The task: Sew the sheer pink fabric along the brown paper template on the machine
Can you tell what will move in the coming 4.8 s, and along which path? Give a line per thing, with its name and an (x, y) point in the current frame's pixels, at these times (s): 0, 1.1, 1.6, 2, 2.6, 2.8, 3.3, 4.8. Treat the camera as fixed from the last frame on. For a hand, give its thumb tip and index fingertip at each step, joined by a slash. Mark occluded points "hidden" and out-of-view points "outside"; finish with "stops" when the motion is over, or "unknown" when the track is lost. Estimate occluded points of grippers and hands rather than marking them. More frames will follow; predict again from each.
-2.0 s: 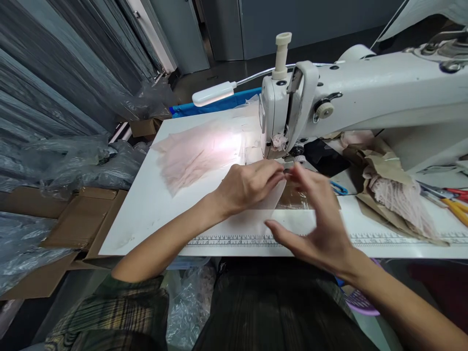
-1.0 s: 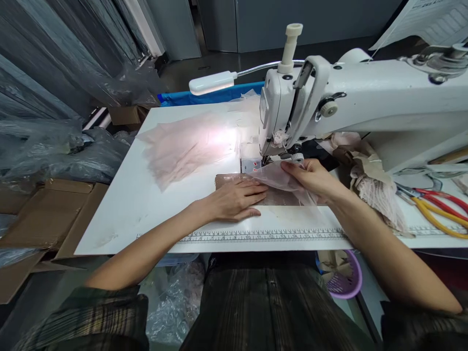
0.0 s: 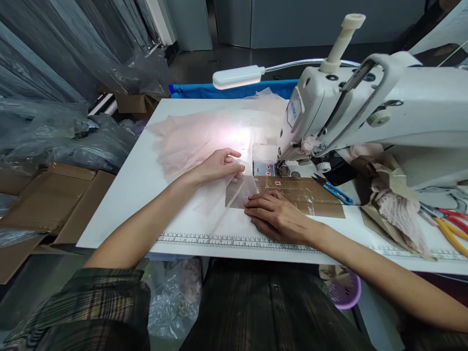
sheer pink fabric piece: (234, 198) (265, 193) (265, 189) stops
left hand: (248, 170)/(245, 161) (262, 212)/(259, 211) (275, 223)/(270, 218) (268, 216)/(268, 213) (266, 219)/(270, 214) (265, 215)/(267, 212) (265, 212)/(264, 211) (269, 217)/(272, 214)
right hand: (254, 223)/(243, 218) (282, 198)/(270, 192) (278, 193)/(268, 183) (279, 191)/(267, 179) (286, 191)/(272, 180) (281, 190)/(269, 181) (285, 191)/(268, 186) (282, 197)/(268, 188)

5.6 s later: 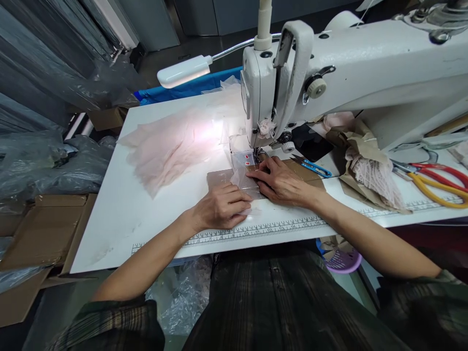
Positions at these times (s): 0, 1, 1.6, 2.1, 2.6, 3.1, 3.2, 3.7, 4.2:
left hand: (249, 211)/(250, 210) (247, 212)/(248, 208) (247, 210)/(248, 207) (246, 215)/(247, 189) (245, 192)/(242, 183) (250, 196)/(246, 180) stops
right hand: (259, 185)/(247, 177) (266, 186)/(249, 182) (268, 194)/(250, 189) stops

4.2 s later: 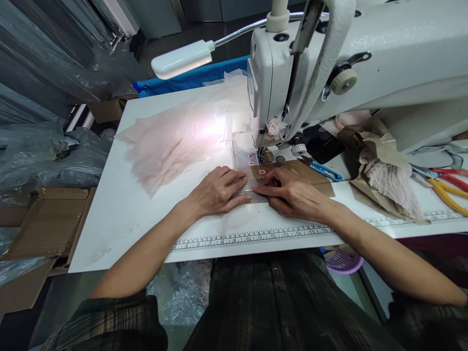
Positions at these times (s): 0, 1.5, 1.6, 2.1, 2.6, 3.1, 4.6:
sheer pink fabric piece: (246, 184) (247, 175) (248, 174) (248, 175) (248, 173) (248, 173) (253, 169)
left hand: (250, 201)/(248, 185) (254, 180)/(255, 165) (254, 176)/(256, 161) (253, 177)/(255, 158) (253, 176)/(256, 158) (253, 174)/(256, 155) (255, 193)/(259, 190)
right hand: (271, 196)/(253, 193) (273, 189)/(255, 182) (274, 187)/(256, 177) (273, 184)/(257, 174) (272, 184)/(256, 174) (273, 183)/(256, 175) (276, 201)/(259, 194)

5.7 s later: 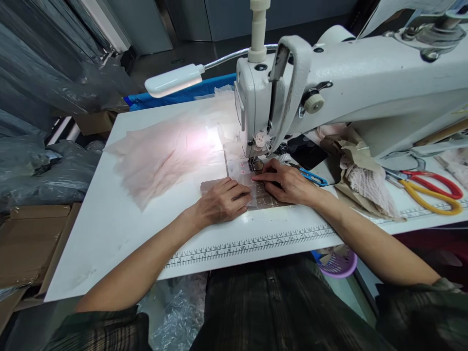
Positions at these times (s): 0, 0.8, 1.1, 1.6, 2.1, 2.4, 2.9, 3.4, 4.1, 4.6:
sheer pink fabric piece: (243, 175) (242, 171) (241, 171) (240, 168) (241, 166) (238, 162) (240, 166) (239, 164) (238, 161) (235, 159)
left hand: (248, 204)/(251, 200) (249, 210)/(248, 200) (250, 211)/(250, 196) (252, 200)/(252, 184) (249, 191)/(252, 191) (240, 173)/(242, 174) (250, 192)/(250, 192) (250, 203)/(253, 194) (249, 202)/(253, 189) (250, 200)/(252, 181)
right hand: (266, 185)/(252, 179) (264, 185)/(251, 178) (263, 186)/(251, 177) (266, 182)/(252, 172) (271, 177)/(258, 170) (264, 191)/(249, 182) (267, 197)/(251, 195) (268, 187)/(252, 178) (263, 187)/(251, 179) (264, 188)/(251, 179)

